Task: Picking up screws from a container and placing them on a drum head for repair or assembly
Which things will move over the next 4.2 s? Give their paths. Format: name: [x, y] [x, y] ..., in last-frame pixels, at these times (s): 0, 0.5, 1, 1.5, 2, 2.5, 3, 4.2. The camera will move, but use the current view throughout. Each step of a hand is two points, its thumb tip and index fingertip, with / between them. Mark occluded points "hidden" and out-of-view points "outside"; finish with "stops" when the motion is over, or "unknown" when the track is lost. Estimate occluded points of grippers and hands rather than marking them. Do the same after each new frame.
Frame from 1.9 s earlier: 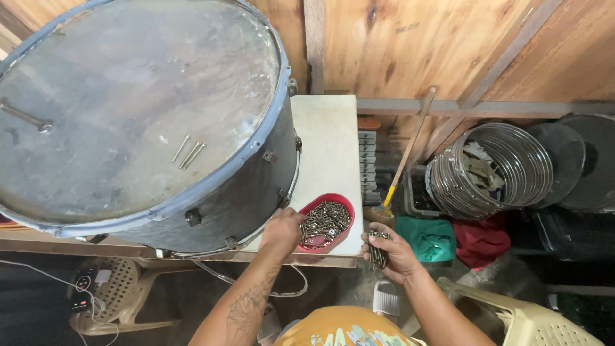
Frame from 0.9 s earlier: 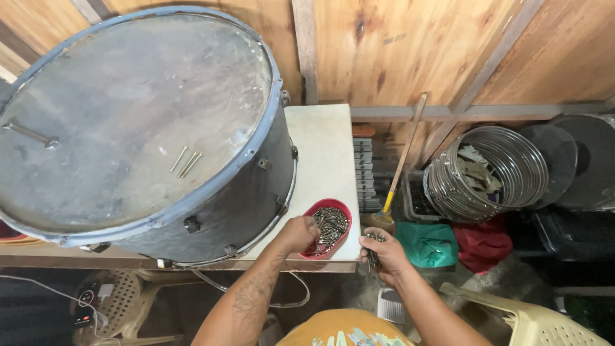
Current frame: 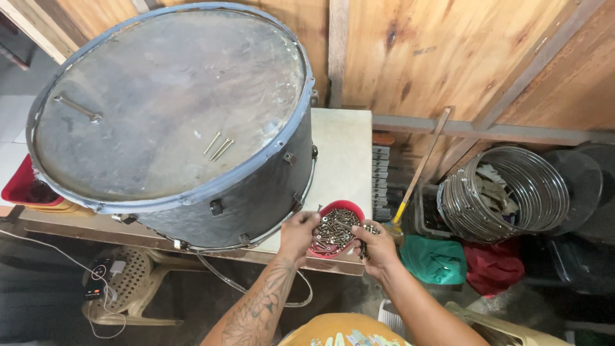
bunch of long screws: [366, 239] [360, 243] [372, 255] [372, 255] [371, 254] [384, 255] [392, 260] [375, 250]
pair of long screws: [315, 213] [339, 227] [220, 131] [228, 137] [231, 144] [227, 155] stops
left hand: [321, 219]/[321, 219] [344, 223]/[342, 227] [217, 143]/[219, 145] [223, 151]/[222, 158] [229, 156]/[226, 160] [314, 220]/[316, 221] [318, 241]/[319, 239] [344, 231]/[351, 230]
right hand: [351, 229]/[360, 223] [347, 233]/[357, 227] [356, 241]/[366, 237] [358, 241]/[366, 237] [357, 240]/[366, 236] [371, 241]/[381, 237] [392, 240]/[389, 239] [380, 230]/[370, 232]

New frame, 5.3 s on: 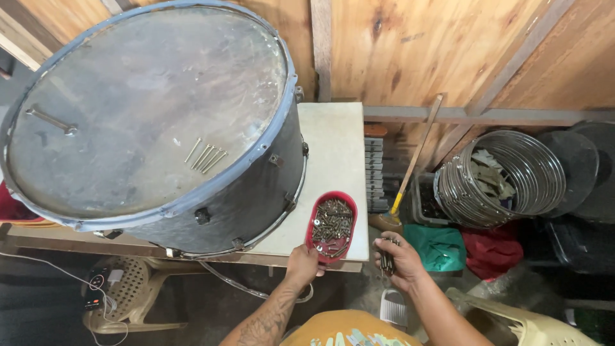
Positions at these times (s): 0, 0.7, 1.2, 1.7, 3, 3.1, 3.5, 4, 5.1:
red oval screw container: [332, 227] [332, 213] [335, 213] [330, 229] stops
bunch of long screws: [387, 258] [392, 260] [390, 262] [392, 268] [394, 267] [390, 266] [394, 268] stops
left hand: [312, 250]/[318, 254] [315, 239]/[321, 244] [310, 234]/[310, 238] [295, 229]/[298, 222] [318, 220]/[319, 210] [314, 225]/[313, 221] [319, 242]/[320, 232] [318, 251]/[312, 235] [321, 249]/[319, 236]
right hand: [376, 242]/[384, 236] [381, 245]/[388, 240] [379, 247]/[387, 242] [381, 252]/[388, 247] [382, 250]/[389, 246] [379, 249]/[385, 245] [383, 251]/[390, 246] stops

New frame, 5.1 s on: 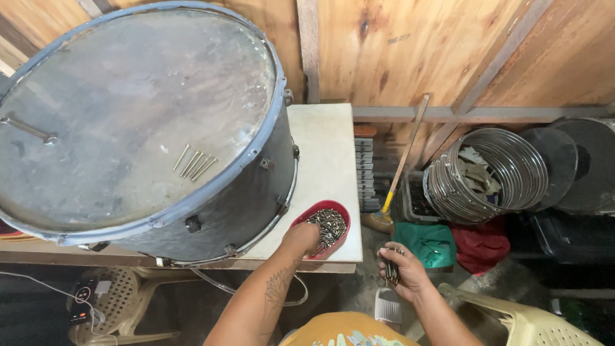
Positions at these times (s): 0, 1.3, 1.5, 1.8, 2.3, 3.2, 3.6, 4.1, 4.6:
long metal screw: hidden [198, 173] [198, 171] [195, 166] [190, 162] stops
left hand: [316, 252]/[313, 239] [203, 176]/[205, 173] [200, 176]/[202, 173] [198, 174]/[204, 176] [163, 156]/[173, 156] [166, 177]/[192, 164] [170, 178]/[198, 167] [176, 179]/[204, 168] [271, 210]/[270, 212]
right hand: [381, 251]/[388, 246] [370, 244]/[376, 239] [372, 244]/[377, 239] [372, 244]/[377, 240] [374, 245]/[379, 240] stops

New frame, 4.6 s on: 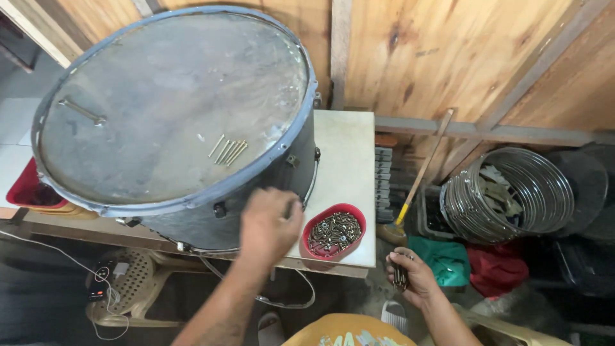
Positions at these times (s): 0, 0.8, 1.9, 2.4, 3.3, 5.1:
bunch of long screws: [400, 273] [408, 282] [408, 281] [392, 255] [382, 259] hidden
left hand: [296, 205]/[294, 207] [333, 252]/[329, 266] [332, 261]/[336, 270] [353, 268]/[344, 250] [363, 274]/[348, 243] [175, 297]/[170, 295]
right hand: [391, 256]/[397, 252] [399, 265]/[404, 261] [404, 260]/[407, 258] [411, 236]/[389, 232] [388, 237]/[378, 233] [325, 216]/[341, 203]

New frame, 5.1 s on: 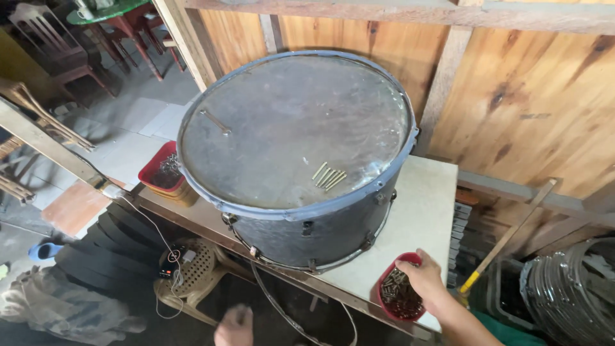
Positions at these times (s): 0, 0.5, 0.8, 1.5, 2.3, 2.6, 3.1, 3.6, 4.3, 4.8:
red oval screw container: [402, 288] [406, 289] [406, 289] [406, 289] [407, 278] [408, 269] [402, 271] stops
large drum with blue rim: [298, 159] [298, 159] [298, 159] [298, 159] [298, 159] [298, 159] [298, 159] [298, 159] [287, 155] [279, 159]
left hand: [239, 298]/[235, 295] [288, 174]/[293, 164] [322, 168]/[329, 163] [318, 157]/[304, 166] [250, 245]/[256, 246] [227, 232]/[219, 218] [171, 197]/[177, 186] [186, 212]/[193, 214] [192, 187]/[195, 178] [196, 210]/[195, 202]
right hand: [397, 260]/[414, 251] [379, 242]/[382, 260] [395, 295]/[392, 302] [425, 294]/[424, 290] [385, 314]/[386, 282] [378, 307]/[387, 269] [326, 260]/[330, 252] [311, 250]/[317, 246] [309, 245]/[333, 233] [325, 240]/[349, 219]

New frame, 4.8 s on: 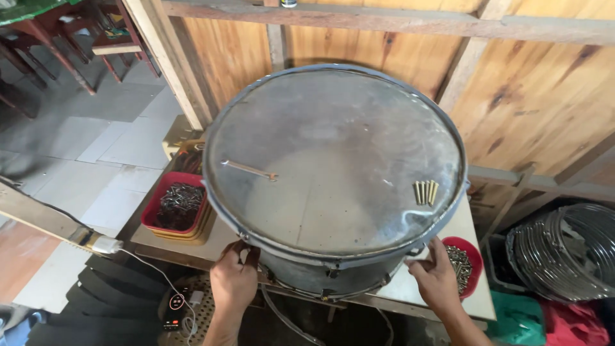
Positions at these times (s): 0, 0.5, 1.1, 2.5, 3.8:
large drum with blue rim: [334, 179] [330, 174] [348, 173] [360, 171] [364, 173]
left hand: [254, 250]/[246, 242] [321, 269]/[311, 264] [393, 271]/[378, 276] [272, 213]/[261, 217] [264, 205]/[257, 207]
right hand: [409, 258]/[423, 232] [432, 208]/[432, 191] [454, 189]/[450, 173] [467, 172]/[465, 179] [464, 175]/[460, 183]

